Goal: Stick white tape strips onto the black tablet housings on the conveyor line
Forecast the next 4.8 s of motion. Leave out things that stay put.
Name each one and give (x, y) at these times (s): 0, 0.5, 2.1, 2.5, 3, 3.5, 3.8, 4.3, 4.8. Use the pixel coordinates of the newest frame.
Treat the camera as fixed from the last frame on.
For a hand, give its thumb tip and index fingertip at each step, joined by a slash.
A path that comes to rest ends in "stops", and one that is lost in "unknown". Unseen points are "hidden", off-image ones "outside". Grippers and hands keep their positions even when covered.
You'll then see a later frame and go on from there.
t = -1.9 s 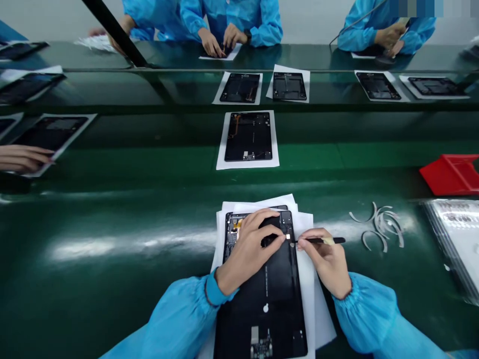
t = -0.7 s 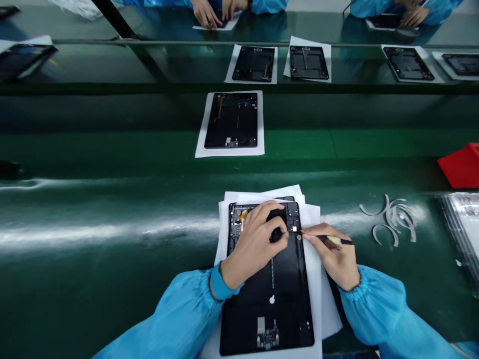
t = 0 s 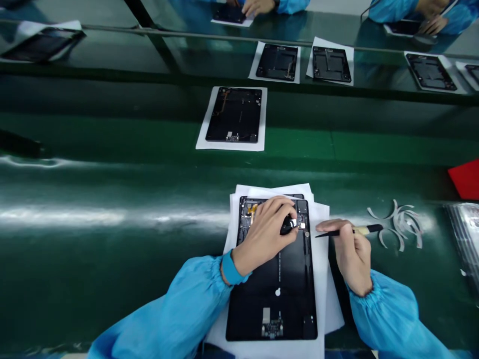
black tweezers with tape-wrapped grip: (352, 230) (286, 228) outside outside (379, 325) (432, 276) (329, 349) (324, 292) (304, 235)
black tablet housing on white sheet: (272, 269) (278, 266) (278, 266) (278, 266) (278, 266) (278, 266) (278, 266) (281, 259) (282, 259)
white tape backing strip: hidden hidden (282, 317) (288, 309) (323, 276) hidden hidden hidden hidden
left hand: (293, 227)/(296, 220) (270, 291)/(273, 277) (286, 346)/outside (284, 338)/(300, 342) unknown
right hand: (334, 224)/(321, 229) (281, 237)/(277, 228) outside/(280, 348) outside/(290, 327) (350, 254)/(337, 253) (415, 265)/(403, 245) (307, 317)/(286, 289) (305, 280)/(299, 283) (286, 241)/(290, 238)

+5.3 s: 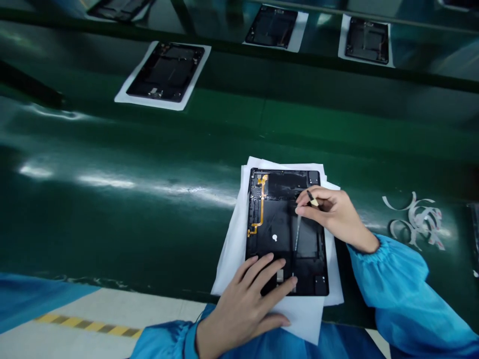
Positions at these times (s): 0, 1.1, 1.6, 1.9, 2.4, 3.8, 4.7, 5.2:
black tweezers with tape-wrapped grip: (313, 199) (300, 205) (300, 205) (301, 206) (299, 205) (340, 223) (311, 207) (314, 204)
black tablet housing on white sheet: (287, 232) (287, 231) (287, 232) (288, 233) (288, 233) (286, 234) (289, 243) (288, 242)
left hand: (289, 316)/(295, 280) (292, 307)/(298, 278) (294, 306)/(294, 272) (291, 304)/(296, 272) (291, 303)/(296, 271) (241, 215)/(239, 214) (256, 226)/(238, 227) (254, 230)/(237, 233)
right hand: (292, 210)/(297, 210) (290, 205)/(289, 207) (291, 206)/(289, 207) (294, 206)/(289, 207) (296, 205)/(288, 206) (324, 221)/(332, 226) (300, 212)/(308, 210) (304, 208)/(309, 206)

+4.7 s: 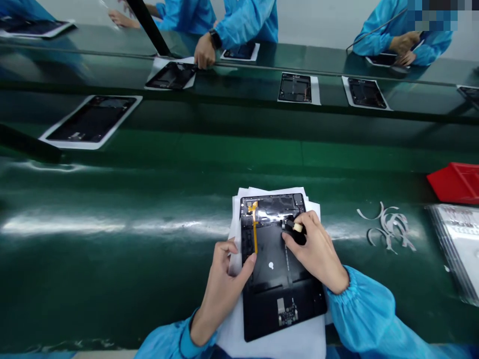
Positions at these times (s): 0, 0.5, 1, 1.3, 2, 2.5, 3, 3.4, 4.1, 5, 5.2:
black tweezers with tape-wrapped grip: (296, 227) (298, 223) (293, 226) (301, 221) (331, 213) (302, 217) (326, 221) (325, 224) (322, 223) (331, 219) (310, 219)
black tablet housing on white sheet: (279, 263) (277, 262) (281, 262) (290, 258) (252, 131) (245, 126) stops
left hand: (249, 253)/(232, 257) (247, 257)/(231, 263) (245, 259)/(231, 269) (244, 258)/(221, 263) (227, 121)/(223, 114) (269, 231)/(275, 221) (295, 222)/(300, 213) (287, 218)/(289, 222) (286, 219)/(288, 223) (287, 219)/(289, 218) (261, 218)/(264, 213)
right hand: (288, 233)/(294, 230) (291, 229)/(294, 227) (290, 229)/(292, 228) (295, 222)/(299, 222) (324, 209)/(320, 214) (296, 217)/(291, 207) (319, 214)/(309, 225) (307, 221)/(305, 223) (303, 220)/(302, 222) (317, 217)/(316, 220) (303, 217)/(292, 215)

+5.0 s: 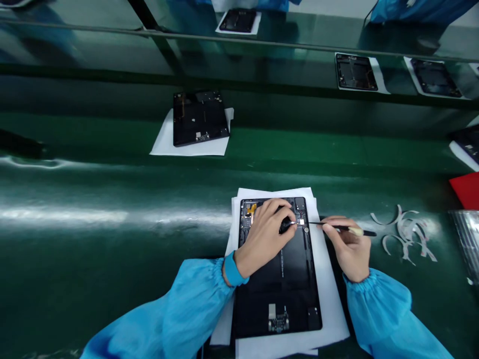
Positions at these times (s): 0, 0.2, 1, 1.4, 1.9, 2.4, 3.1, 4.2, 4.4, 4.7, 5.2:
black tweezers with tape-wrapped grip: (344, 228) (320, 228) (316, 308) outside (323, 274) (451, 263) (306, 254) (289, 236) stops
white tape backing strip: hidden hidden (288, 321) (294, 329) (299, 298) (429, 245) hidden hidden hidden hidden hidden
left hand: (293, 224)/(295, 223) (265, 228)/(267, 221) (295, 351)/(301, 345) outside/(314, 357) unknown
right hand: (327, 225)/(326, 228) (312, 225)/(299, 221) unknown

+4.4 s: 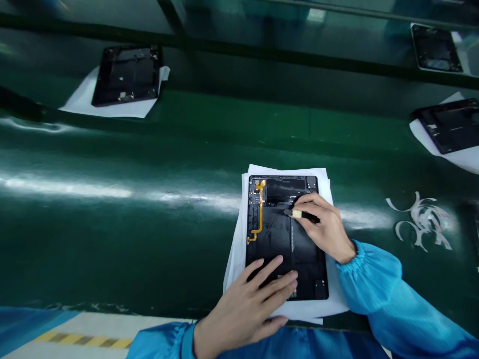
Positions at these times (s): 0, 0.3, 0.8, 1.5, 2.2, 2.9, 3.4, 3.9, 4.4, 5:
black tweezers with tape-wrapped grip: (300, 214) (300, 214) (298, 215) (297, 215) (324, 252) (345, 234) (348, 216) (322, 90) (362, 207) (353, 225)
black tablet housing on white sheet: (287, 237) (286, 237) (286, 237) (285, 237) (285, 237) (285, 237) (289, 229) (283, 90) (276, 76) (276, 76)
left hand: (288, 315)/(296, 285) (287, 314)/(297, 285) (287, 313)/(297, 284) (296, 339)/(284, 279) (292, 240)/(291, 225) (251, 213)/(249, 213) (230, 205)/(231, 200) (236, 205)/(238, 198) (286, 223)/(293, 206) (316, 213)/(318, 212)
right hand: (298, 213)/(290, 213) (298, 212)/(289, 213) (299, 213)/(288, 213) (299, 213)/(288, 214) (318, 248)/(305, 240) (332, 231)/(341, 242) (330, 208)/(339, 206) (308, 83)/(315, 84) (343, 204)/(326, 217) (331, 220)/(328, 220)

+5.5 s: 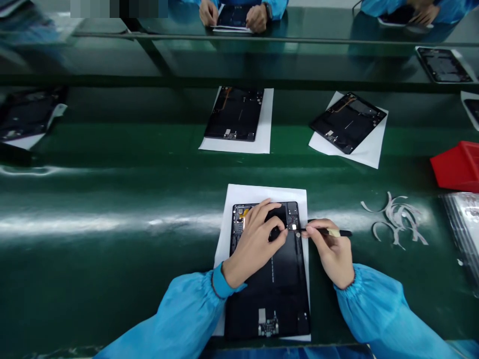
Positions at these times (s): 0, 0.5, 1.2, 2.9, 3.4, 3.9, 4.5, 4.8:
black tweezers with tape-wrapped grip: (329, 232) (324, 234) (334, 235) hidden (367, 141) (320, 270) (326, 224) (328, 223)
black tablet housing on white sheet: (348, 123) (348, 123) (348, 123) (314, 113) (289, 148) (268, 275) (267, 266) (267, 266)
left hand: (282, 230)/(283, 234) (281, 231)/(283, 234) (283, 229)/(282, 232) (260, 236)/(266, 228) (214, 200)/(262, 204) (233, 245)/(241, 252) (292, 220)/(296, 210) (289, 222)/(290, 226)
right hand: (309, 228)/(307, 228) (302, 231)/(301, 231) (312, 229)/(310, 231) (327, 112)/(333, 115) (331, 142)/(333, 130) (310, 267)/(309, 248) (310, 222)/(309, 222) (309, 221)/(309, 223)

